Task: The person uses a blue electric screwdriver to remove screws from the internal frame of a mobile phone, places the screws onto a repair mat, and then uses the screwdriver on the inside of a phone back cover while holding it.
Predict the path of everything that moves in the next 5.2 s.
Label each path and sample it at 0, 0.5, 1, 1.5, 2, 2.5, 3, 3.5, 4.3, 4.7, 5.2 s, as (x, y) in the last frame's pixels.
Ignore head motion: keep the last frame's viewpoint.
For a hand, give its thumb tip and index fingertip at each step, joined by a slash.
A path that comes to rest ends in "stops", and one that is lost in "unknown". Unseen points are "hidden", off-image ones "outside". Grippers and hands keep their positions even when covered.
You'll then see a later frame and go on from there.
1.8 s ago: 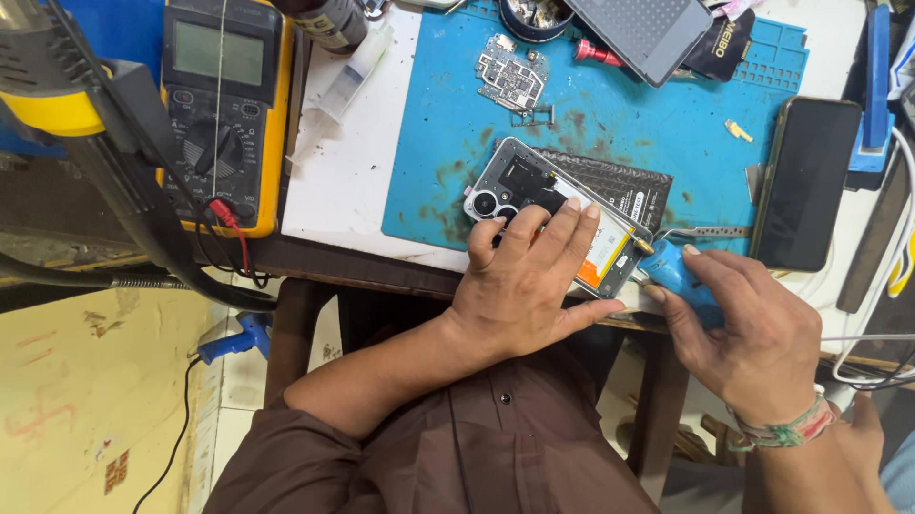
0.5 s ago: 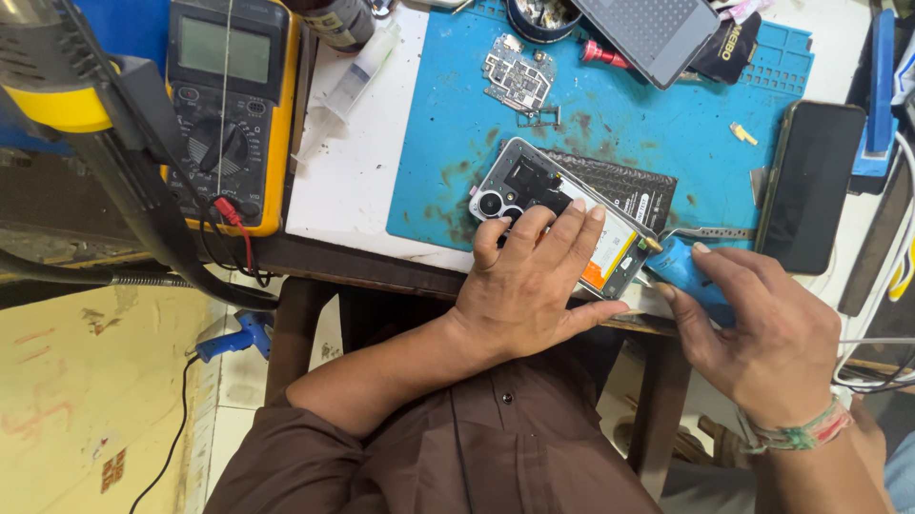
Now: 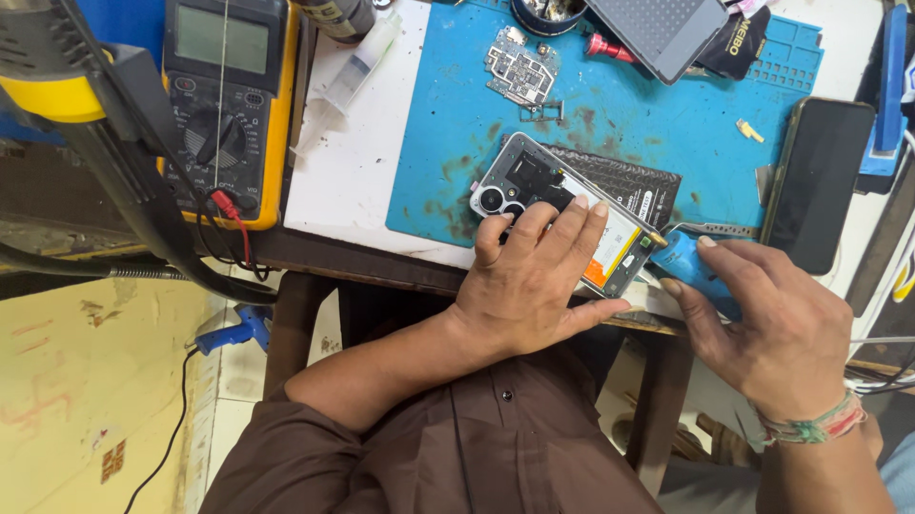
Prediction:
blue electric screwdriver: (692, 267) (688, 267) (684, 265) (682, 265) (678, 262) (672, 260) (670, 258) (665, 257) (658, 256) (656, 252) (653, 251)
right hand: (680, 282)/(705, 243) (677, 285)/(704, 242) (676, 284)/(700, 243) (670, 286)/(698, 244) (668, 283)/(693, 240) (661, 279)/(684, 236) (658, 278)/(683, 239) (649, 276)/(679, 235) (642, 273)/(672, 235) (639, 271)/(666, 231) (635, 269)/(662, 230)

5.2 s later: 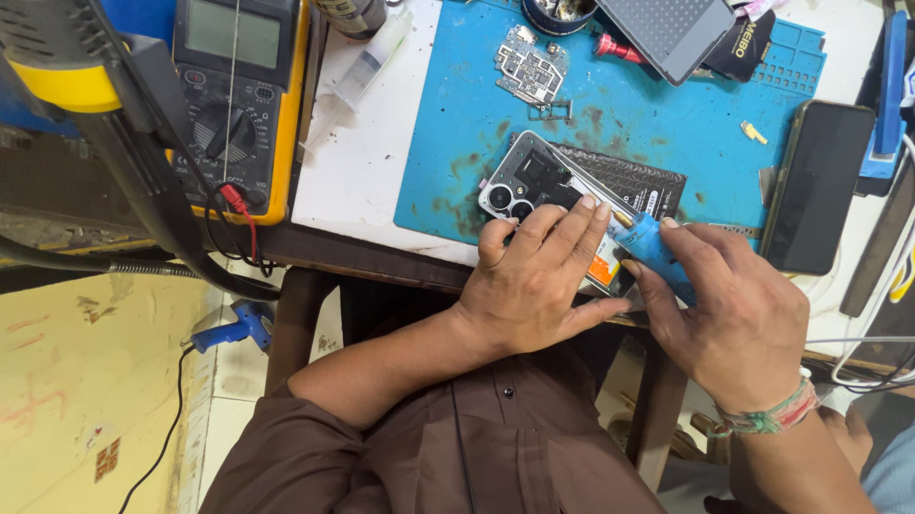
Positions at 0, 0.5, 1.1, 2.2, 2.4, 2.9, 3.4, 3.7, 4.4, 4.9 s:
blue electric screwdriver: (656, 250) (654, 251) (656, 252) (663, 263) (662, 264) (663, 264) (663, 265) (655, 257) (649, 254) (668, 354)
left hand: (623, 303)/(595, 205) (625, 302)/(596, 204) (625, 303)/(596, 204) (623, 303)/(596, 206) (623, 304)/(595, 207) (625, 302)/(597, 205) (624, 302)/(595, 207) (621, 301)/(599, 210) (619, 300)/(594, 211) (567, 333)/(585, 292)
right hand: (638, 268)/(666, 230) (639, 269)/(668, 228) (641, 269)/(669, 231) (643, 281)/(675, 245) (643, 282)/(674, 245) (645, 283)/(677, 246) (644, 283)/(677, 245) (640, 275)/(669, 236) (630, 273)/(663, 232) (654, 368)/(687, 328)

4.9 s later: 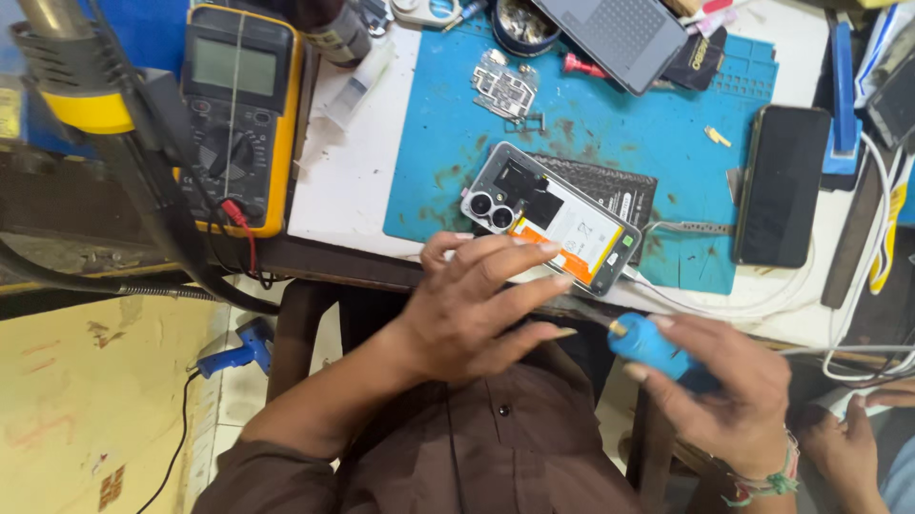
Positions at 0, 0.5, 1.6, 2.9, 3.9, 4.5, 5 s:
blue electric screwdriver: (652, 348) (602, 381) (597, 382) (655, 76) (736, 96) (685, 114) (666, 129)
grey phone back cover: (613, 26) (613, 26) (613, 26) (613, 26) outside outside outside
left hand: (552, 329)/(564, 288) (466, 334)/(464, 334) (460, 356)/(451, 333) (477, 342)/(482, 340) outside outside outside
right hand: (640, 363)/(667, 322) (604, 413)/(605, 357) (585, 413)/(589, 349) (604, 124)/(683, 74) (705, 117)/(761, 75) (660, 132)/(701, 99) (640, 143)/(681, 108)

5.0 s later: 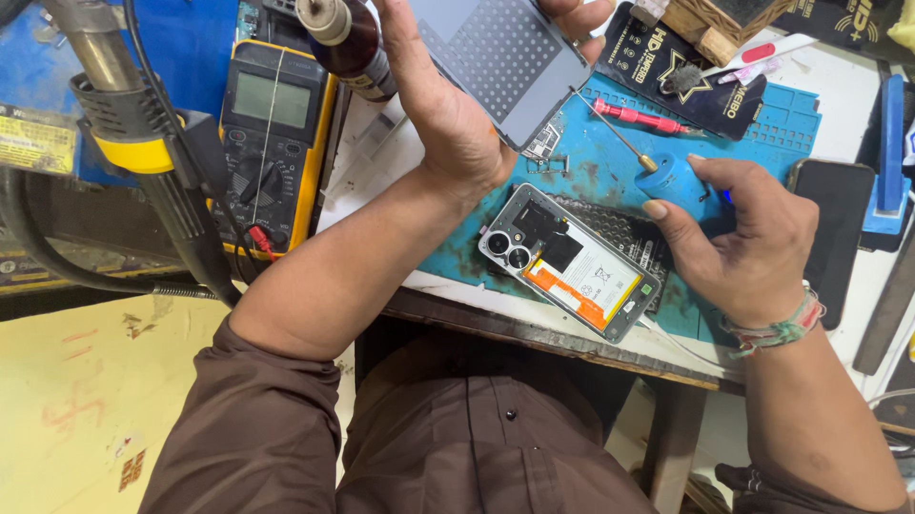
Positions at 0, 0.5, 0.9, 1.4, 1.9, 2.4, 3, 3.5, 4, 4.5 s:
blue electric screwdriver: (679, 188) (668, 192) (674, 195) (675, 191) (671, 194) (675, 190) (700, 220) (719, 201) (771, 163) (764, 165)
grey phone back cover: (493, 46) (488, 50) (491, 50) (485, 50) (477, 41) (466, 38) (598, 154) (616, 192) (584, 138) (565, 132)
left hand: outside/(530, 25) (377, 6)/(522, 14) (407, 20)/(527, 1) (431, 31)/(497, 4) (447, 32)/outside (509, 51)/(531, 41) (643, 223)/(641, 74) (627, 159)/(673, 192) (610, 103)/(643, 98) (594, 92)/(625, 67)
right hand: (652, 200)/(697, 168) (647, 210)/(687, 179) (649, 205)/(690, 173) (648, 203)/(688, 176) (646, 208)/(688, 179) (650, 205)/(693, 181) (731, 227)/(692, 182) (721, 226)/(730, 186) (733, 193)/(797, 158) (738, 208)/(793, 172)

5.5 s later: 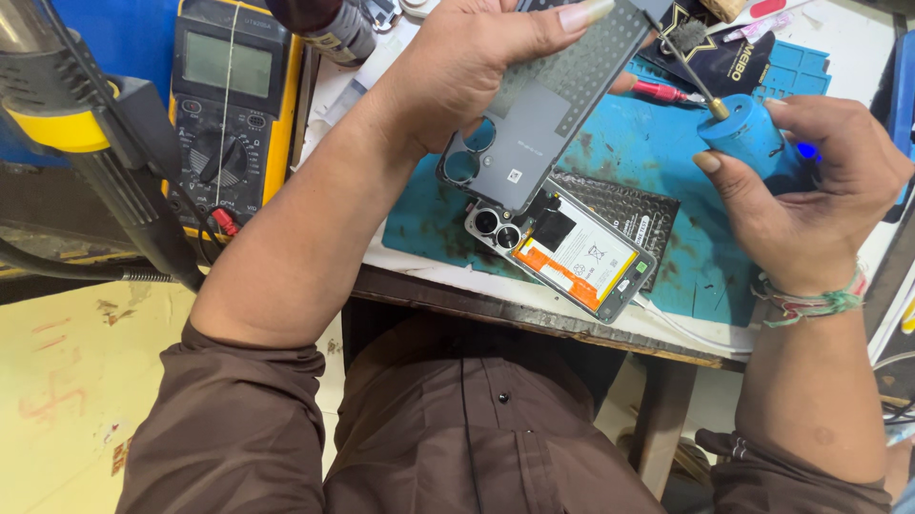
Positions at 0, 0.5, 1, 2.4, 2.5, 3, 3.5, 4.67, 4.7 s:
blue electric screwdriver: (745, 138) (739, 138) (733, 140) (713, 150) (712, 150) (704, 152) (695, 158) (682, 172) (682, 172)
grey phone back cover: (546, 86) (548, 84) (549, 82) (543, 73) (543, 73) (542, 70) (542, 66) (535, 58) (535, 58)
left hand: (576, 19)/(617, 15) outside outside outside outside outside outside outside outside
right hand: (716, 174)/(776, 139) (712, 175)/(769, 139) (706, 177)/(764, 141) (687, 179)/(740, 142) (686, 179)/(741, 143) (678, 181)/(728, 143) (665, 183)/(718, 150) (647, 195)/(701, 152) (647, 195)/(701, 152)

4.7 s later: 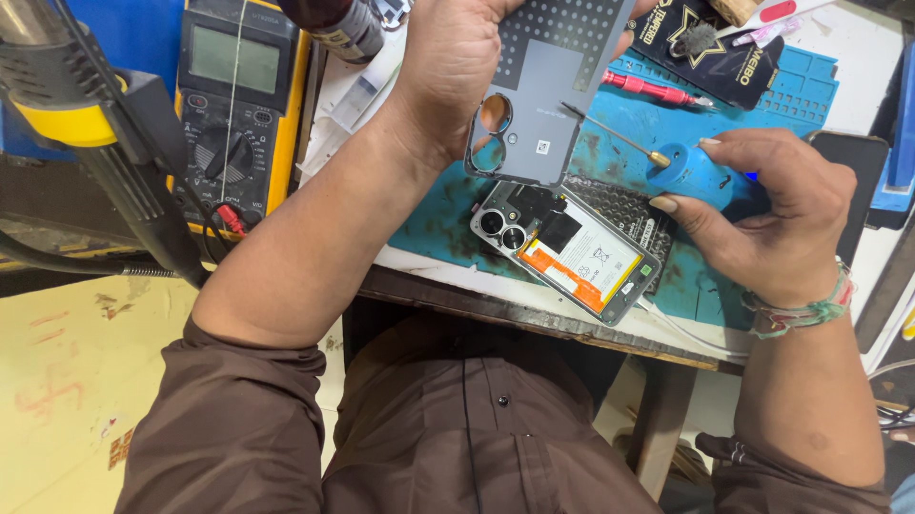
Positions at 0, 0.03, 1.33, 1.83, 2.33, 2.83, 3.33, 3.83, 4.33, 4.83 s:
blue electric screwdriver: (693, 176) (694, 175) (686, 186) (684, 189) (676, 191) (753, 147) (728, 162) (727, 165) (714, 185) (695, 179)
grey phone back cover: (550, 57) (551, 57) (539, 42) (537, 36) (529, 32) (554, 37) (556, 47) (553, 44) (557, 32) (651, 52)
left hand: outside outside outside outside outside outside outside outside outside (676, 110)/(702, 81)
right hand: (657, 199)/(714, 156) (658, 199)/(714, 156) (650, 211)/(701, 165) (648, 214)/(697, 168) (643, 216)/(690, 169) (716, 182)/(784, 148) (704, 186)/(751, 148) (703, 187)/(750, 148) (675, 202)/(730, 152) (678, 219)/(712, 154)

